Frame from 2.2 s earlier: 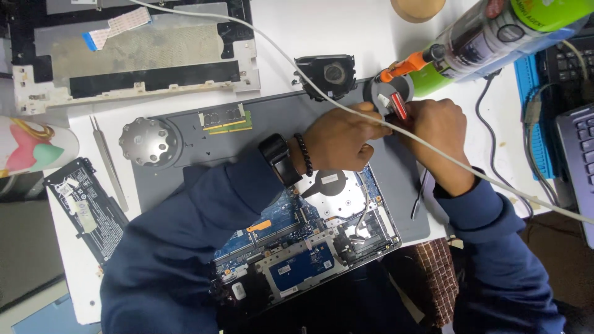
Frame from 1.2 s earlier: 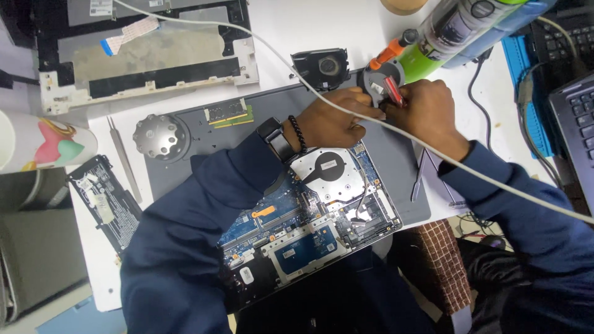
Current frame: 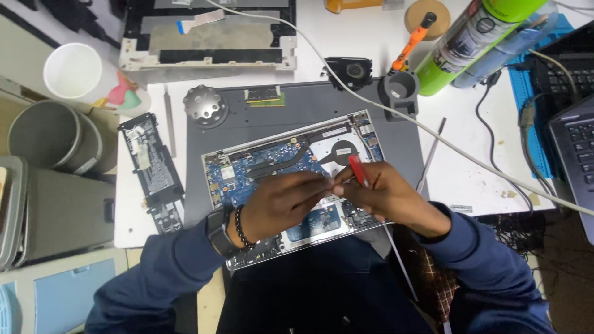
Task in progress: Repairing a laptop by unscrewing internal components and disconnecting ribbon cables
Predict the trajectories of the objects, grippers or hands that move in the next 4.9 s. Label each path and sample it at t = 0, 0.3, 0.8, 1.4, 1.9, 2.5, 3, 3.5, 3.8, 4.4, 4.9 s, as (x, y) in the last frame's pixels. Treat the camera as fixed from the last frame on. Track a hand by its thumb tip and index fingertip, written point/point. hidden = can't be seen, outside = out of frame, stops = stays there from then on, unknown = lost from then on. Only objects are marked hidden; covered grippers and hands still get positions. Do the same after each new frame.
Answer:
long red-handled screwdriver: (371, 199) (355, 223) (340, 201) (408, 260) (387, 233) (392, 224) (386, 222) (369, 215) (378, 221) (391, 213) (306, 166)
left hand: (320, 192)/(330, 185) (303, 210)/(309, 205) (274, 215)/(272, 213) (265, 226)/(258, 220) (265, 241)/(264, 239) (261, 240)/(255, 235) (256, 234)/(250, 230) (250, 226)/(243, 224) (264, 229)/(257, 217) (227, 207)/(220, 197) (256, 213)/(249, 199)
right hand: (340, 191)/(334, 189) (315, 207)/(316, 211) (328, 205)/(314, 197) (440, 298)/(438, 285) (439, 238)/(445, 221) (447, 230)/(455, 215) (432, 235)/(444, 210) (413, 224)/(422, 205) (419, 233)/(430, 212) (449, 231)/(466, 208) (326, 172)/(338, 136)

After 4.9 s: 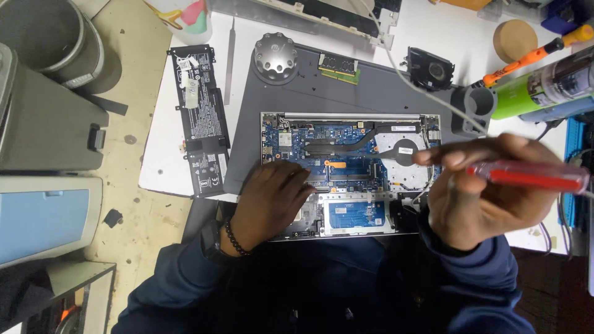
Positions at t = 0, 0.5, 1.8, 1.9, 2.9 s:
long red-handled screwdriver: (445, 164) (488, 150) (457, 128) (458, 127) (474, 132)
left hand: (313, 190)/(309, 174) (320, 206)/(315, 168) (318, 175)/(304, 164) (312, 166)/(301, 159) (280, 147)/(294, 143)
right hand: (471, 177)/(517, 145) (568, 167)/(533, 155) (517, 134)/(507, 125) (519, 132)/(508, 126) (536, 132)/(544, 119)

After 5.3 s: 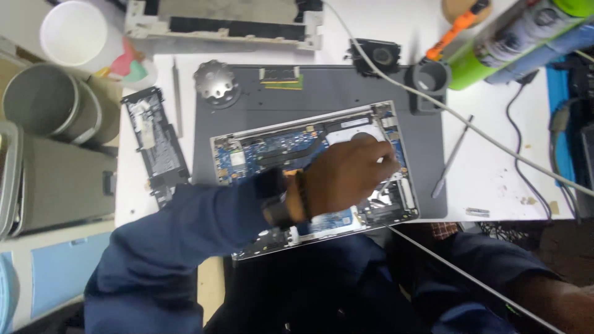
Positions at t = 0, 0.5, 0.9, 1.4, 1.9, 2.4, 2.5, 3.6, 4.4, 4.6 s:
long red-handled screwdriver: hidden hidden hidden (500, 251) (460, 202) (319, 178) (307, 179) (283, 114) (237, 113) (232, 112)
left hand: (386, 169)/(396, 168) (427, 111)/(426, 115) (421, 104)/(428, 110) (404, 134)/(404, 124) (292, 196)/(287, 167) (284, 199)/(274, 169) (282, 196)/(272, 171) (275, 196)/(268, 195) stops

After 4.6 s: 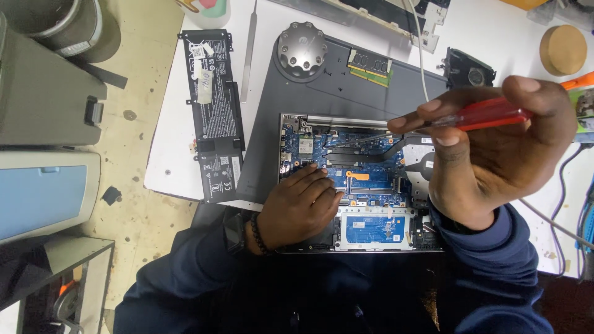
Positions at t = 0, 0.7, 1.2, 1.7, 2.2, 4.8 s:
long red-handled screwdriver: (434, 124) (396, 146) (422, 164) (553, 188) (471, 249) (587, 203)
left hand: (342, 199)/(336, 191) (344, 177)/(343, 151) (373, 158)/(385, 149) (326, 185)/(330, 162) (323, 191)/(320, 175) (488, 139)/(505, 138)
right hand: (449, 123)/(516, 97) (473, 134)/(416, 118) (429, 143)/(443, 130) (582, 184)/outside (485, 243)/(515, 180) outside

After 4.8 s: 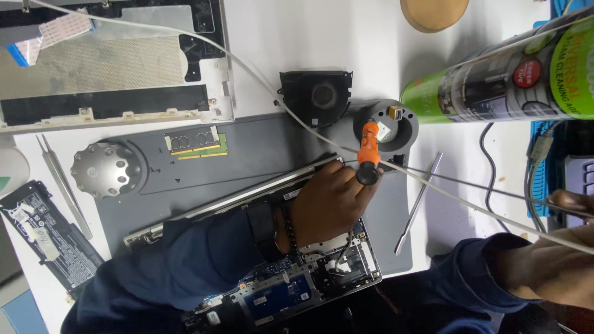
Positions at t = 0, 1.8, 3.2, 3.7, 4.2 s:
long red-handled screwdriver: (515, 196) (531, 180) (512, 224) (470, 259) (445, 313)
left hand: (362, 182)/(381, 173) (386, 188)/(394, 157) (342, 237)/(351, 229) (260, 328)/(258, 331) outside
right hand: outside/(563, 214) outside outside/(586, 240) (547, 305)/(532, 287) outside

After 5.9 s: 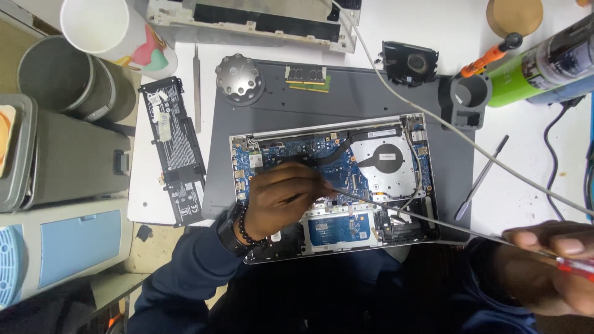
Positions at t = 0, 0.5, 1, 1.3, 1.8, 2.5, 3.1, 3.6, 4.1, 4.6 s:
long red-handled screwdriver: (483, 236) (493, 240) (491, 240) (487, 235) (482, 234) (477, 230) (479, 227) (481, 227) (478, 241) (468, 239)
left hand: (316, 184)/(328, 188) (329, 177)/(329, 175) (330, 177)/(326, 174) (327, 177)/(327, 175) (322, 177)/(320, 178) (322, 179)/(322, 177) (317, 173)/(321, 173) (290, 177)/(298, 169) (300, 174)/(307, 166) (310, 169)/(301, 151)
right hand: (551, 261)/(558, 267) (566, 266)/(590, 283) (560, 262)/(577, 258) (556, 258)/(577, 253) (567, 291)/(557, 260) (537, 264)/outside (537, 269)/outside (551, 258)/(558, 258) (528, 282)/(531, 269) (548, 280)/(515, 267)

